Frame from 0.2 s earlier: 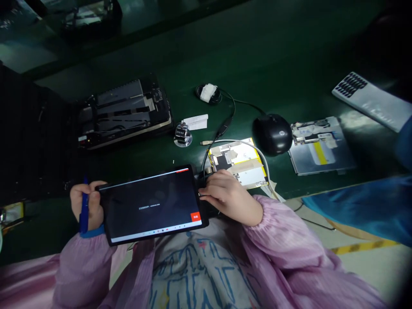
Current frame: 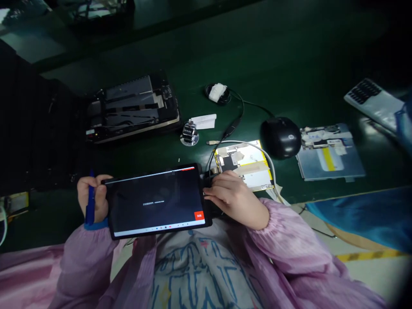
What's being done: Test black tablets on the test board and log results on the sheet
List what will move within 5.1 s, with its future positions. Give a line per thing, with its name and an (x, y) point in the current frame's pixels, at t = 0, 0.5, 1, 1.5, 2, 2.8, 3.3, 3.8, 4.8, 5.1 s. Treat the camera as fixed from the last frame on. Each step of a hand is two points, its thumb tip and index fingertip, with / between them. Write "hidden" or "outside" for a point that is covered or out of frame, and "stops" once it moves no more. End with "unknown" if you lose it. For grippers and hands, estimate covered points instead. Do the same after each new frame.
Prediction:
white USB cable: (257, 148) (257, 148) (257, 148) (217, 140) (216, 142) (255, 165) (254, 164) (255, 162) (257, 166) (256, 167)
left hand: (107, 185)/(96, 185) (102, 189)/(98, 188) (116, 187)/(99, 189) (114, 186)/(99, 189) (114, 186)/(99, 188) (114, 184)/(97, 184) (114, 183)/(97, 183) (116, 182)/(95, 183) (116, 185)/(100, 188) (114, 188)/(98, 191)
right hand: (205, 194)/(203, 193) (206, 200)/(202, 198) (208, 198)/(205, 200) (208, 144)/(208, 141) (212, 148)/(212, 141) (216, 200)/(215, 201) (210, 193)/(210, 195) (211, 192)/(213, 194) (205, 199)/(211, 202) (204, 200)/(201, 199)

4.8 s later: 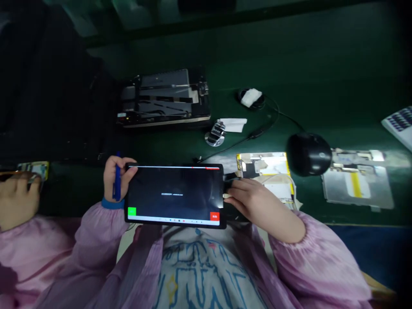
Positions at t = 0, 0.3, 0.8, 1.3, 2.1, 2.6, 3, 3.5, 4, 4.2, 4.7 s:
black tablet: (174, 195) (174, 197) (174, 197) (174, 197) (174, 195) (172, 196) (168, 192) (171, 194) (169, 191) (168, 192) (166, 193)
white USB cable: (277, 176) (269, 178) (271, 181) (270, 182) (275, 179) (275, 179) (274, 177) (273, 177) (249, 176) (241, 178) (263, 145)
right hand: (225, 197)/(230, 202) (224, 198)/(222, 197) (224, 201)/(220, 199) (225, 199)/(222, 201) (229, 198)/(231, 206) (228, 199)/(230, 206) (224, 194)/(219, 194) (230, 198)/(231, 205) (238, 153)/(254, 158) (242, 169)/(242, 167) (270, 153)/(270, 143)

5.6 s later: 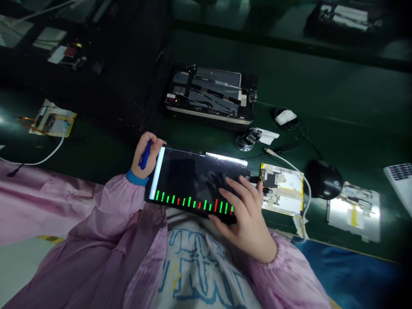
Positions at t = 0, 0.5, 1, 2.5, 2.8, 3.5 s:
black tablet: (195, 183) (198, 180) stops
blue pen: (145, 154) (147, 153) (147, 153) (150, 149) stops
right hand: (212, 213)/(217, 192) (210, 219)/(207, 203) (281, 177)/(313, 155) (293, 172)/(281, 158) unknown

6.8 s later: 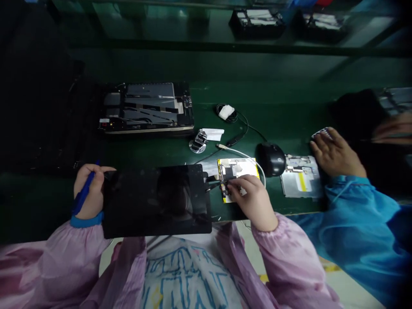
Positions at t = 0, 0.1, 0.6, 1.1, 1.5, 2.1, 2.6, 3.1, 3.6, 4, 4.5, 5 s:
black tablet: (156, 201) (155, 201) (156, 200) (150, 244) (167, 203) (170, 202) (164, 202) (164, 196) (164, 196) (164, 196) (164, 196) (155, 205)
blue pen: (84, 191) (83, 191) (87, 192) (87, 226) (87, 259) (115, 261) (124, 252) (168, 215) (176, 216) (162, 214) (165, 230) (72, 221)
left hand: (102, 170)/(101, 174) (102, 169)/(100, 173) (110, 175)/(99, 176) unknown
right hand: (230, 184)/(227, 185) (229, 185)/(226, 185) (229, 183)/(229, 185) (215, 232)/(202, 222) (215, 212)/(198, 205) (207, 203)/(209, 190) (190, 215)/(188, 194) (213, 156)/(210, 161) (203, 162)/(203, 163) (204, 214)/(203, 206) (199, 225)/(194, 208) (197, 205)/(203, 176)

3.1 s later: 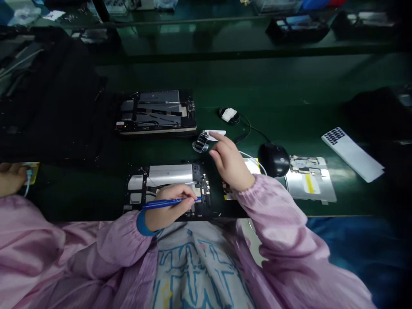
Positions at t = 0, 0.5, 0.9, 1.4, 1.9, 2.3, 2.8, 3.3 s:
black tablet: (168, 191) (168, 191) (168, 191) (168, 191) (158, 194) (208, 66) (146, 68) (100, 69)
blue pen: (169, 203) (177, 206) (164, 201) (166, 215) (94, 201) (97, 182) (121, 186) (124, 188)
left hand: (189, 199)/(191, 202) (192, 207)/(192, 211) (186, 197)/(180, 200) (181, 212)/(177, 213) (99, 198)/(106, 195) (116, 170)/(117, 175) (138, 175)/(143, 177) (139, 178)/(145, 183)
right hand: (211, 154)/(209, 159) (203, 160)/(203, 161) (201, 205)/(201, 199) (195, 213)/(193, 200) (195, 197)/(203, 172) (252, 78)/(271, 69) (184, 69)/(187, 74) (169, 88)/(178, 90)

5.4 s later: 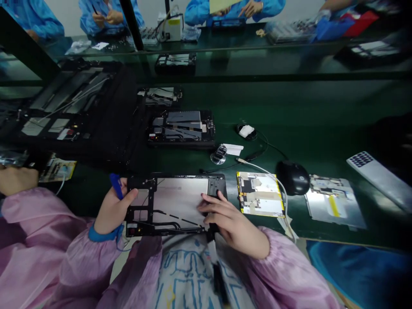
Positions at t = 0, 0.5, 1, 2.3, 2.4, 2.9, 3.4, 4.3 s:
black tablet: (176, 205) (181, 208) (187, 209) (175, 216) stops
blue pen: (117, 187) (127, 222) (138, 262) (239, 177) (249, 176) (252, 173) stops
right hand: (217, 220)/(202, 225) (237, 200)/(222, 208) (227, 187)/(220, 183) (235, 200)/(237, 185) (248, 196)/(248, 185) stops

